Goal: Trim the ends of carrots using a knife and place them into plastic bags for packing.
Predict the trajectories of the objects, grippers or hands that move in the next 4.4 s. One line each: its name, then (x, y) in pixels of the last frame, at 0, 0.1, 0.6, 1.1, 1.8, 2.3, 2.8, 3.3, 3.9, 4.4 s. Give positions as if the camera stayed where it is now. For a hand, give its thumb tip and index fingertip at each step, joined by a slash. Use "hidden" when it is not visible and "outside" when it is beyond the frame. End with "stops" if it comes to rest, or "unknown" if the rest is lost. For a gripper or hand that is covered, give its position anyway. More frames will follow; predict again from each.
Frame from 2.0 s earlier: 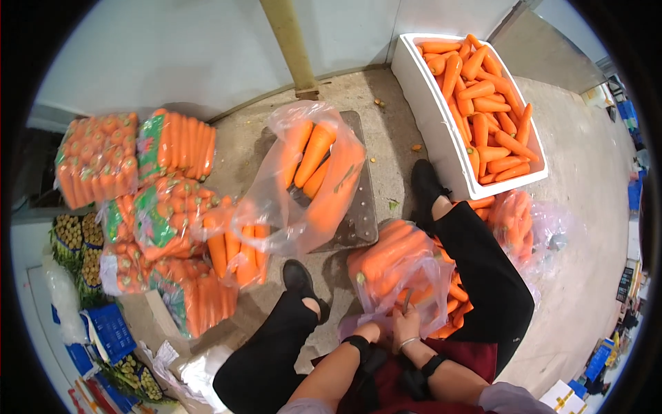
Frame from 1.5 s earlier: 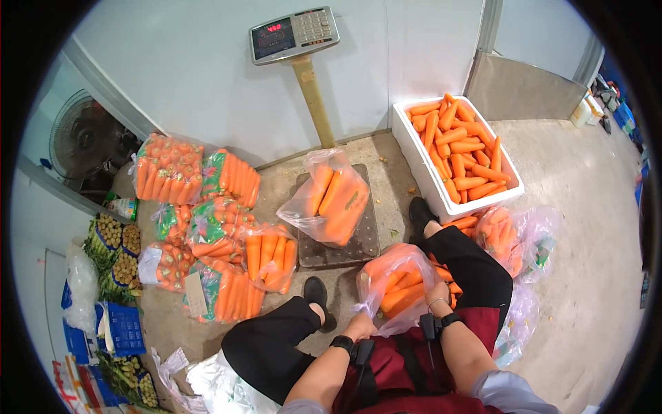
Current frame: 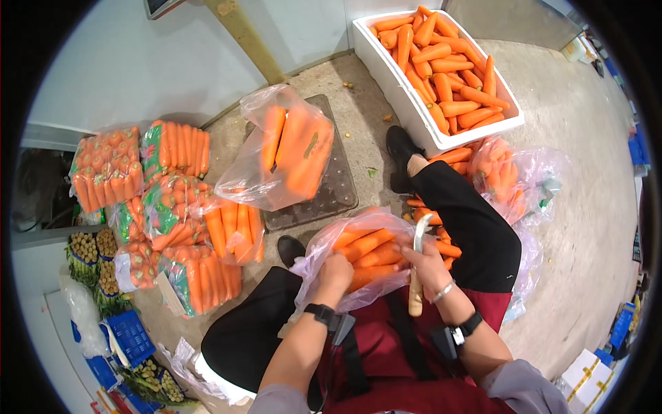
curved knife with wooden handle: (417, 267) (423, 279) (422, 297) (455, 290) (515, 318) (494, 335) (529, 330) (491, 329) (526, 320) (270, 81)
pair of carrots: hidden hidden hidden (347, 268) (489, 320) (561, 293) (527, 267) (532, 266) (519, 198) (224, 134)
left hand: (345, 262)/(340, 256) (359, 253)/(358, 242) (372, 257)/(371, 248) (296, 279)/(300, 220) (480, 322)/(496, 254) (565, 297)/(577, 238) (529, 254)/(529, 220) (533, 266)/(530, 218) (533, 250)/(519, 127) (238, 134)/(201, 125)
right hand: (404, 247)/(399, 239) (410, 262)/(405, 256) (418, 275)/(402, 286) (470, 267)/(453, 283) (502, 347)/(499, 310) (528, 305)/(512, 307) (552, 329)/(526, 308) (532, 305)/(509, 316) (554, 298)/(540, 298) (277, 100)/(277, 76)

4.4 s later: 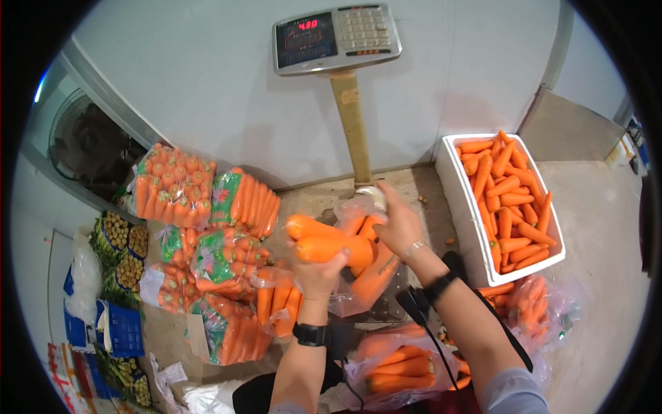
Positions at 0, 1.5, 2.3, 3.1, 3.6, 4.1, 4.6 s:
curved knife with wooden handle: (374, 198) (494, 362) (474, 363) (492, 399) (496, 409) (483, 409) (485, 410)
large carrot: hidden (407, 356) (409, 377) (450, 399) (453, 399) outside outside
clear plastic bag of carrots: (362, 259) (352, 250) stops
left hand: (343, 249)/(307, 223) (404, 378)/(402, 373) (411, 381)/(408, 376) (392, 397)/(404, 381) (398, 405)/(400, 375) outside outside/(445, 411)
right hand: (377, 220)/(382, 194) (497, 333)/(490, 332) (467, 342)/(463, 338) (498, 383)/(498, 365) (497, 395)/(498, 382) (495, 397)/(486, 377) (493, 401)/(497, 377)

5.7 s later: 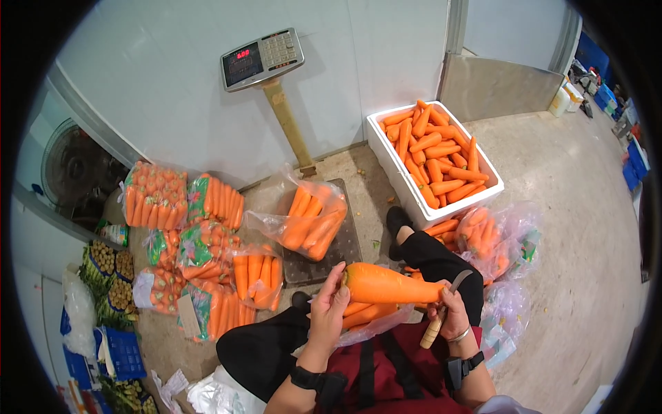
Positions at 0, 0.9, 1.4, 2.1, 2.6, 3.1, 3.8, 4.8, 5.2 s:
curved knife with wooden handle: (443, 309) (424, 295) (463, 248) (438, 248) (432, 246) (426, 259) (425, 261) (411, 333) (410, 333)
large carrot: (391, 287) (371, 294) (425, 241) (452, 196) stops
thick carrot: hidden hidden hidden hidden hidden hidden (347, 299) (360, 318) (360, 321)
thick carrot: hidden hidden hidden hidden hidden hidden (367, 299) (391, 313) (389, 311)
left hand: (344, 288)/(343, 267) (332, 293)/(328, 280) (366, 314)/(365, 310) (365, 315)/(361, 307) (364, 329)/(346, 312) (374, 329)/(365, 299) (346, 301)/(366, 305) (348, 313)/(384, 301) (349, 314)/(383, 302)
right hand: (444, 290)/(436, 289) (404, 283)/(405, 270) (451, 218)/(452, 221) (425, 232)/(423, 238) (418, 233)/(417, 237) (415, 236)/(413, 241) (440, 226)/(415, 240) (392, 352)/(416, 331) (392, 352)/(418, 333)

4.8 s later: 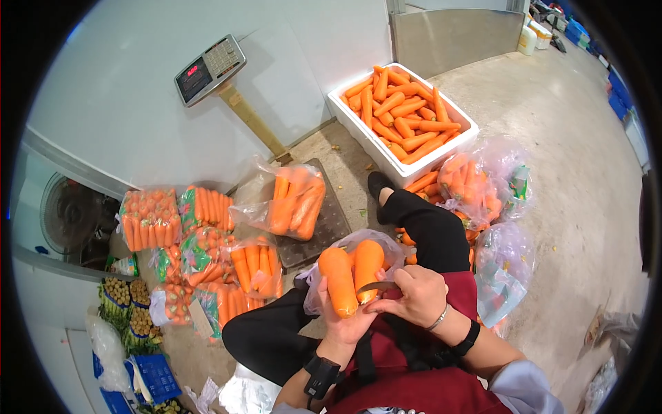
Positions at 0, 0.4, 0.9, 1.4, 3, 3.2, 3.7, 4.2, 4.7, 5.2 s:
curved knife with wooden handle: (391, 286) (392, 288) (487, 269) (408, 292) (474, 318) (480, 325) (477, 330) (472, 330) (504, 320) (476, 314)
thick carrot: (338, 279) (340, 283) (330, 279) (367, 266) (408, 357) (416, 358) (430, 349) (427, 341) (418, 317) (389, 302)
thick carrot: (368, 269) (366, 268) (360, 265) (392, 261) (428, 316) (441, 321) (446, 314) (443, 304) (458, 303) (428, 311)
left hand: (325, 276)/(360, 259) (326, 277)/(360, 260) (316, 277)/(357, 256) (354, 261)/(388, 252) (375, 362)/(414, 336) (383, 360)/(429, 338) (394, 361)/(436, 332) (397, 355)/(432, 324) (402, 357)/(422, 334) (361, 319)/(419, 323)
right hand: (374, 308)/(396, 283) (377, 309)/(401, 286) (517, 237)/(495, 261) (393, 311)/(415, 292) (468, 330)/(446, 307) (477, 336)/(453, 321) (471, 318)/(465, 316) (467, 352)/(453, 332) (534, 296)/(508, 314) (485, 291)/(463, 294)

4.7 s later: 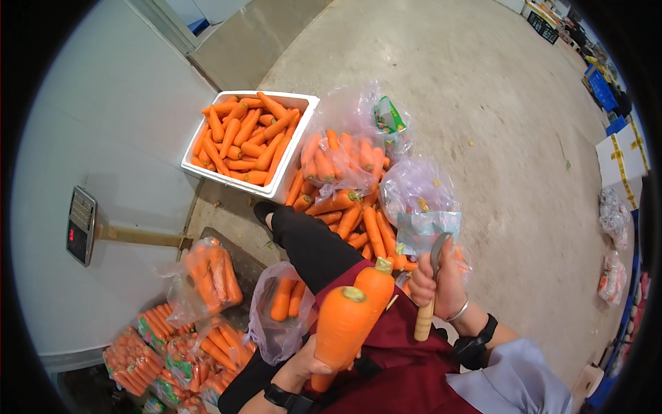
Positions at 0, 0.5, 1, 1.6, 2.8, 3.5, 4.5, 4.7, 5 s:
curved knife with wooden handle: (430, 284) (389, 301) (368, 314) (292, 236) (305, 253) (365, 262) (358, 286) (372, 309) (388, 302)
thick carrot: (338, 331) (293, 341) (291, 355) (192, 322) hidden hidden hidden hidden hidden
thick carrot: (372, 293) (336, 327) (321, 329) (306, 289) (292, 285) (282, 310) (316, 322) (341, 302) (363, 300)
left hand: (340, 376)/(358, 339) (277, 369)/(338, 340) (286, 389)/(329, 344) (200, 328)/(189, 313) (270, 282)/(271, 260) (303, 327)/(274, 292) (330, 335)/(327, 302) (359, 325)/(346, 291) (381, 319)/(364, 284)
right hand: (453, 237)/(432, 274) (380, 276)/(364, 288) (355, 289)/(345, 304) (290, 240)/(282, 257) (282, 257)/(291, 238) (357, 227)/(363, 262) (352, 311)/(355, 313) (379, 311)/(390, 301) (395, 296)/(401, 290)

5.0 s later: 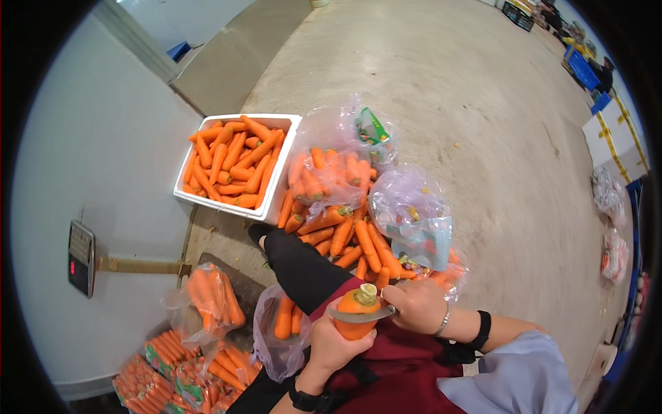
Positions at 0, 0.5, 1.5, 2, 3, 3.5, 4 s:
curved knife with wooden handle: (381, 314) (356, 300) (298, 264) (253, 265) (255, 258) (282, 301) (292, 334)
thick carrot: (356, 315) (387, 363) (238, 325) hidden hidden hidden hidden
large carrot: hidden hidden hidden (321, 312) (297, 321) (274, 339) (301, 357)
left hand: (375, 331)/(355, 299) (393, 362)/(385, 323) (271, 327)/(237, 308) (326, 323)/(311, 310) (283, 316)/(294, 311) (285, 354)/(279, 331) (309, 375)/(281, 342)
right hand: (387, 307)/(392, 301) (432, 270)/(435, 269) (289, 293)/(294, 285) (248, 280)/(254, 278) (252, 255)/(259, 266) (274, 299)/(286, 310) (310, 376)/(313, 335)

